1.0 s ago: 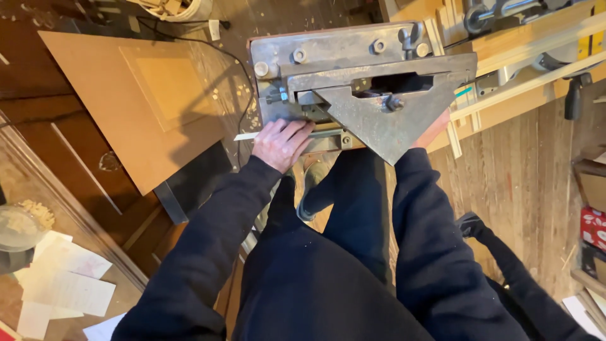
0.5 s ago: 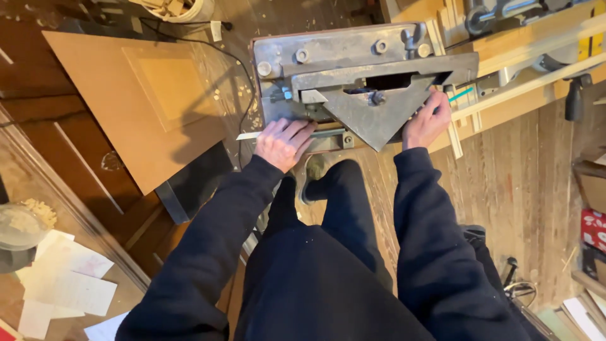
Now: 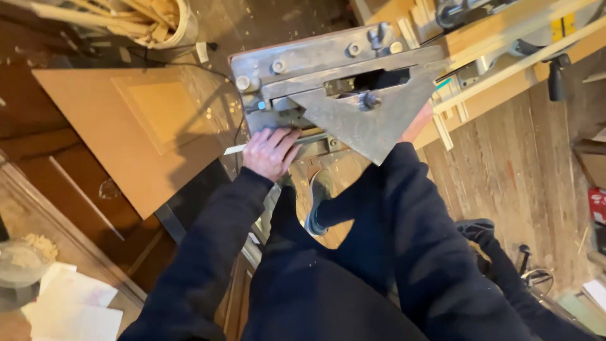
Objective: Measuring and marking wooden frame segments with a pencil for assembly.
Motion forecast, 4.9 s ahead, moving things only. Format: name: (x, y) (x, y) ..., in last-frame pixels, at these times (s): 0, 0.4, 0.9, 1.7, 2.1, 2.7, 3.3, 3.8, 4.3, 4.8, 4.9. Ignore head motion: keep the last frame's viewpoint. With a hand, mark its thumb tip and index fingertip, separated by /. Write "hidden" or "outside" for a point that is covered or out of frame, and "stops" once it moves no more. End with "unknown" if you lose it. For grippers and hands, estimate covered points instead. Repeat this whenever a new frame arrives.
teal pencil: (442, 85) (439, 95) (483, 115) (471, 57) (559, 142) (524, 249) (533, 114) (479, 80) (480, 92) (518, 99) (551, 107)
short mitered wooden strip: (295, 139) (281, 151) (282, 225) (397, 270) (427, 252) (449, 245) (495, 88) (477, 97) (427, 117) (556, 170) (603, 191)
short mitered wooden strip: hidden hidden (454, 78) (439, 51) (531, 137) (489, 268) (511, 88) (494, 94) (438, 112) (544, 151) (586, 170)
left hand: (298, 146)/(298, 133) (291, 153)/(292, 139) (296, 240)/(313, 237) (404, 270)/(401, 253) (430, 261)/(432, 233) (463, 237)/(466, 208) (516, 164)/(521, 67) (511, 154)/(522, 96) (534, 170)/(520, 81) outside outside
right hand: (398, 93)/(403, 92) (421, 89)/(414, 94) (443, 109)/(442, 105) (436, 75)/(450, 67) (512, 144)/(521, 134) (497, 248)/(515, 243) (441, 182)/(454, 137) (414, 139)/(425, 115) (408, 157)/(427, 129) (425, 177)/(455, 140) (444, 190)/(477, 159)

